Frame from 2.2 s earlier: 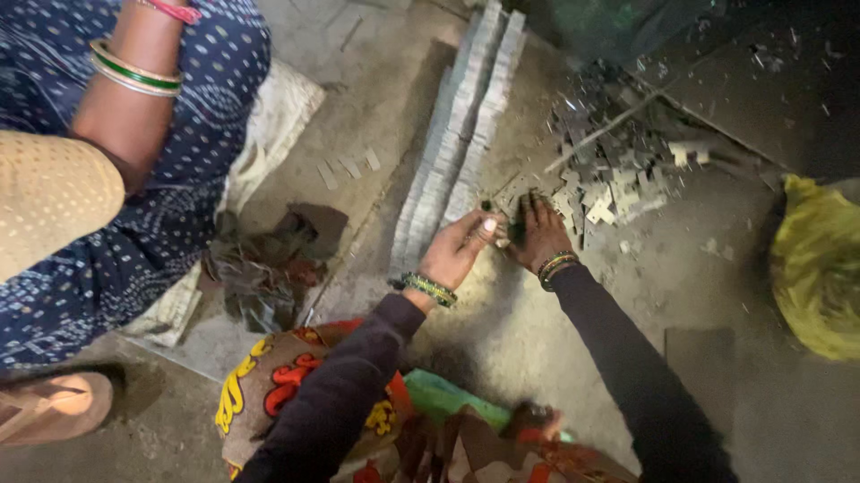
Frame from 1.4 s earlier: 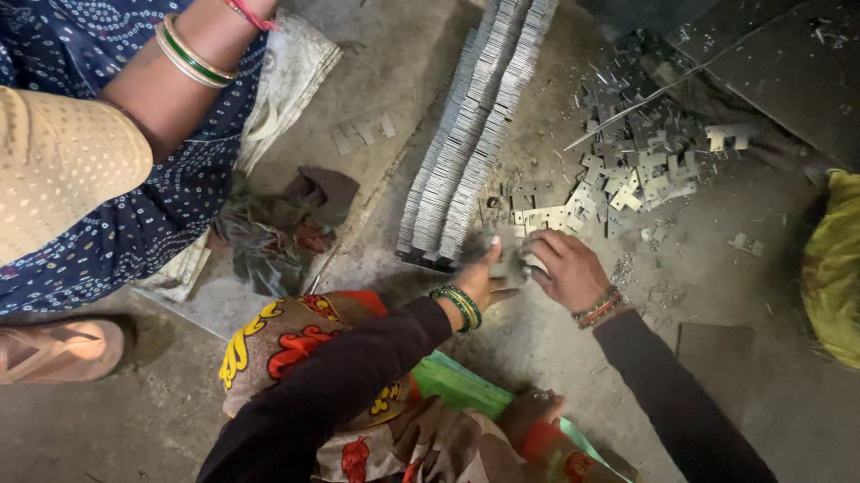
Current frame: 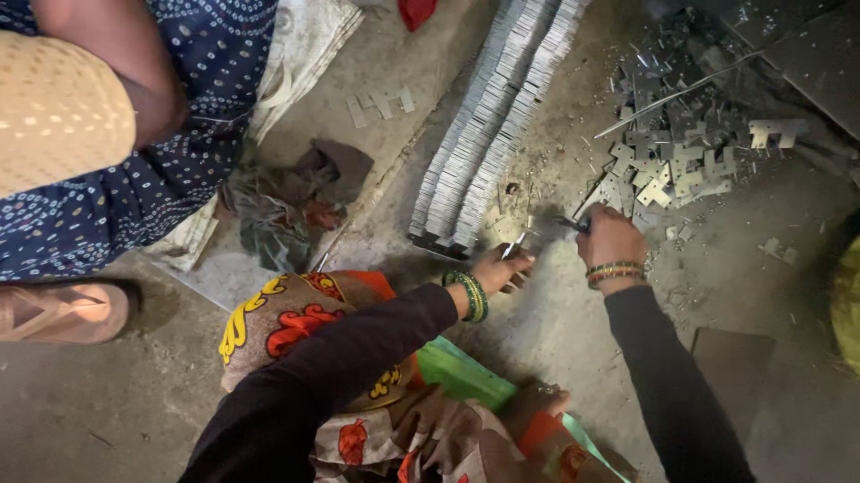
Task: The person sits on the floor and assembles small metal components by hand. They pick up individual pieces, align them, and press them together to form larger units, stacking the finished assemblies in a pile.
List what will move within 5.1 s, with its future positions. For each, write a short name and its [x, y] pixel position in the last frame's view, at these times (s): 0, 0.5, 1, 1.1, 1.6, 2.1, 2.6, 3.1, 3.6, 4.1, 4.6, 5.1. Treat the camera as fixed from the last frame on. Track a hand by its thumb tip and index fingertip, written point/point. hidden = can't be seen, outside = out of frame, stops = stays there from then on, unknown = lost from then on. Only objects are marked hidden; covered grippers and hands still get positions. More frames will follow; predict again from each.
bunch of E-shaped metal plates: [517, 246] [529, 243] [535, 253] [538, 268] [542, 276] [515, 272] [511, 277] [510, 259] [519, 239] [523, 168] [511, 176] [491, 124]
left hand: [533, 257]/[528, 259] [545, 213]/[547, 230] [557, 214]/[563, 234] [561, 212]/[575, 238] [553, 221]/[567, 256] [525, 213]/[552, 250] [530, 213]/[555, 268] [511, 195]/[539, 230] [527, 191]/[536, 222] [510, 112]/[510, 128] [480, 130]/[526, 142] [409, 83]/[426, 89]
right hand: [579, 240]/[593, 220] [537, 251]/[551, 233] [533, 278]/[576, 217] [523, 294]/[563, 219] [520, 315]/[574, 230] [502, 315]/[544, 239] [545, 272]/[554, 230] [496, 306]/[528, 227] [511, 267]/[542, 194] [521, 224]/[534, 163] [527, 187]/[539, 175] [515, 153]/[529, 125]

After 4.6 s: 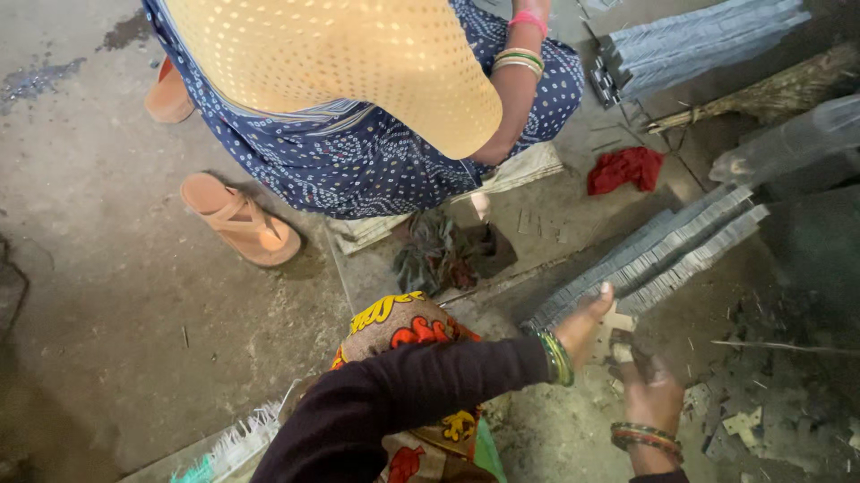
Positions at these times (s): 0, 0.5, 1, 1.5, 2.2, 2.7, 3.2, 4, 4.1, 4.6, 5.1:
bunch of E-shaped metal plates: [611, 335] [642, 282] [585, 342] [578, 357] [573, 367] [573, 364] [573, 356] [558, 346] [546, 340] hidden hidden
left hand: [608, 285]/[634, 317] [573, 225]/[571, 236] [631, 223]/[591, 176] [628, 213]/[586, 148] [640, 236]/[606, 179] [618, 258]/[616, 175] [608, 283]/[600, 224] [530, 307]/[554, 285] [522, 318]/[550, 298] [511, 334]/[540, 310] [524, 304]/[534, 268]
right hand: [623, 352]/[635, 349] [653, 312]/[673, 299] [607, 360]/[626, 347] [595, 373]/[615, 362] [588, 382]/[602, 364] [575, 375]/[589, 358] [579, 374]/[594, 349] [564, 358]/[580, 341] [556, 356]/[565, 336] [530, 374]/[546, 343] [581, 371]/[603, 346]

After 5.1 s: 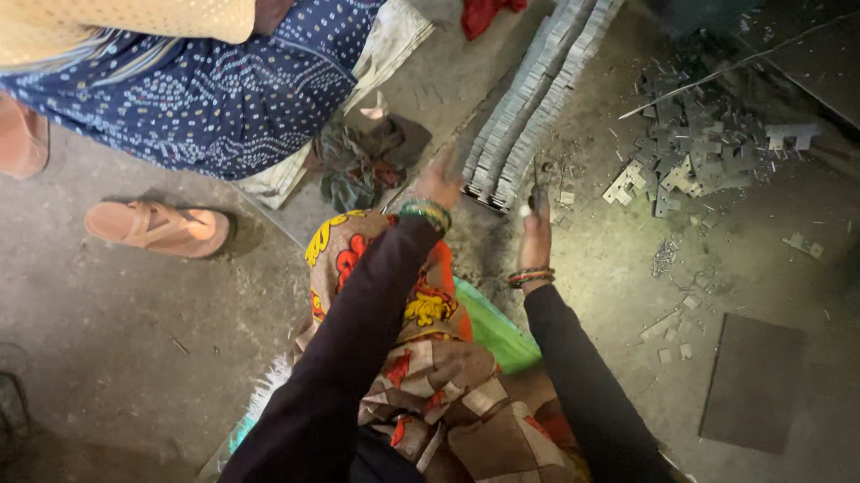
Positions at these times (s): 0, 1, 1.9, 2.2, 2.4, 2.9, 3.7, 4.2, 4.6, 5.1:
thin bunch of notched metal plates: hidden [567, 208] [586, 234] [609, 237] [597, 238] [589, 210] [633, 225] [615, 234] [611, 223] [601, 229]
left hand: [461, 175]/[455, 138] [470, 199]/[436, 143] [555, 251]/[575, 223] [553, 240]/[556, 226] [555, 230]/[549, 220] [548, 238]/[553, 233] [545, 238]/[543, 242] [552, 233]/[546, 240] [542, 230]/[542, 238] [553, 230]/[551, 237]
right hand: [528, 203]/[540, 174] [551, 208]/[584, 185] [580, 238]/[615, 220] [607, 232]/[632, 241] [591, 239]/[596, 242] [597, 218]/[585, 202] [614, 221]/[650, 216] [603, 233]/[612, 240] [601, 225]/[633, 220] [605, 228]/[606, 218]

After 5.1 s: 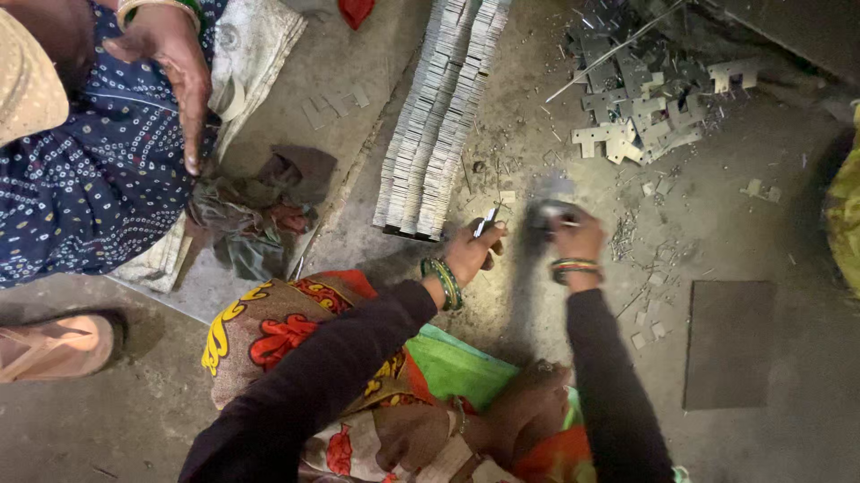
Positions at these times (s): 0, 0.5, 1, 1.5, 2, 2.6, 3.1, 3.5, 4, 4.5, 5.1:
small stack of E-shaped metal plates: [486, 221] [484, 220] [459, 225] [469, 230] [490, 249] [532, 240] [526, 246] [528, 209] [439, 218] [418, 212] hidden
thin bunch of notched metal plates: [554, 211] [600, 213] [528, 240] [592, 297] hidden hidden hidden hidden hidden hidden hidden
left hand: [502, 226]/[503, 231] [498, 218]/[504, 229] [477, 226]/[481, 231] [493, 223]/[493, 232] [525, 212]/[512, 217] [511, 245]/[517, 221] [514, 240]/[513, 222] [411, 200]/[406, 151] [414, 204]/[402, 170] [424, 192]/[399, 168] [404, 208]/[375, 166]
right hand: [557, 210]/[557, 198] [601, 202]/[615, 204] [527, 244]/[540, 242] [603, 314]/[610, 294] [492, 274]/[496, 245] [541, 251]/[547, 228] [531, 245]/[533, 229] [539, 228]/[531, 224] [460, 230]/[460, 207] [448, 227]/[437, 205] [447, 231]/[429, 204]

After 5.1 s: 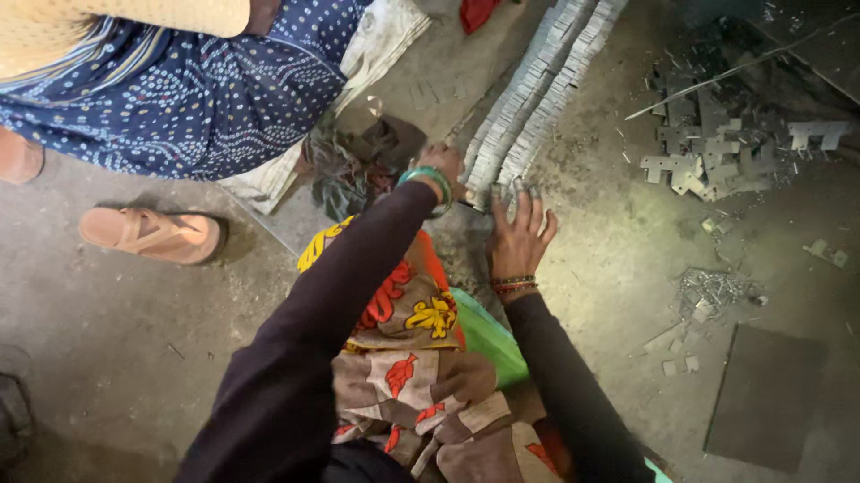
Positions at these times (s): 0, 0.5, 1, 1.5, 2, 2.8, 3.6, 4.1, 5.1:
left hand: [469, 198]/[452, 158] [474, 205]/[449, 163] [477, 204]/[451, 153] [470, 134]/[461, 136] [459, 91]/[472, 98] [521, 124]/[500, 94] [566, 179]/[564, 164] [550, 176]/[548, 159] [547, 197]/[550, 181]
right hand: [506, 223]/[496, 195] [485, 233]/[499, 199] [479, 228]/[504, 193] [531, 199]/[513, 175] [549, 183]/[541, 161] [590, 180]/[568, 156] [616, 203]/[580, 158] [600, 201]/[564, 159] [596, 219]/[565, 187]

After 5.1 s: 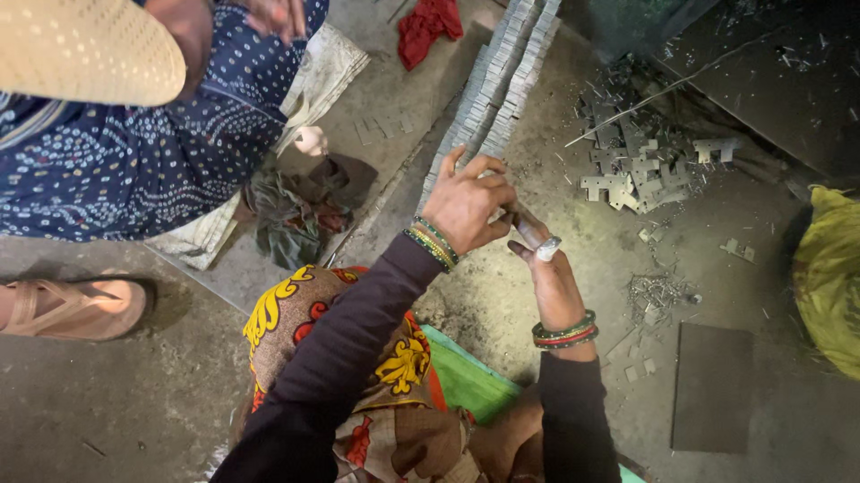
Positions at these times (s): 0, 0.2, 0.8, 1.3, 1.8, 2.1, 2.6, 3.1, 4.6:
left hand: [505, 225]/[506, 209] [503, 220]/[502, 202] [517, 214]/[521, 192] [531, 210]/[523, 190] [543, 220]/[532, 202] [553, 207]/[550, 185] [558, 213]/[554, 185] [547, 205]/[544, 181] [474, 213]/[476, 197]
right hand: [556, 245]/[519, 213] [558, 240]/[515, 212] [567, 242]/[534, 208] [545, 226]/[546, 212] [561, 195]/[564, 193] [559, 198]/[563, 197] [559, 201]/[563, 200] [545, 198]/[549, 196] [494, 210]/[495, 218]

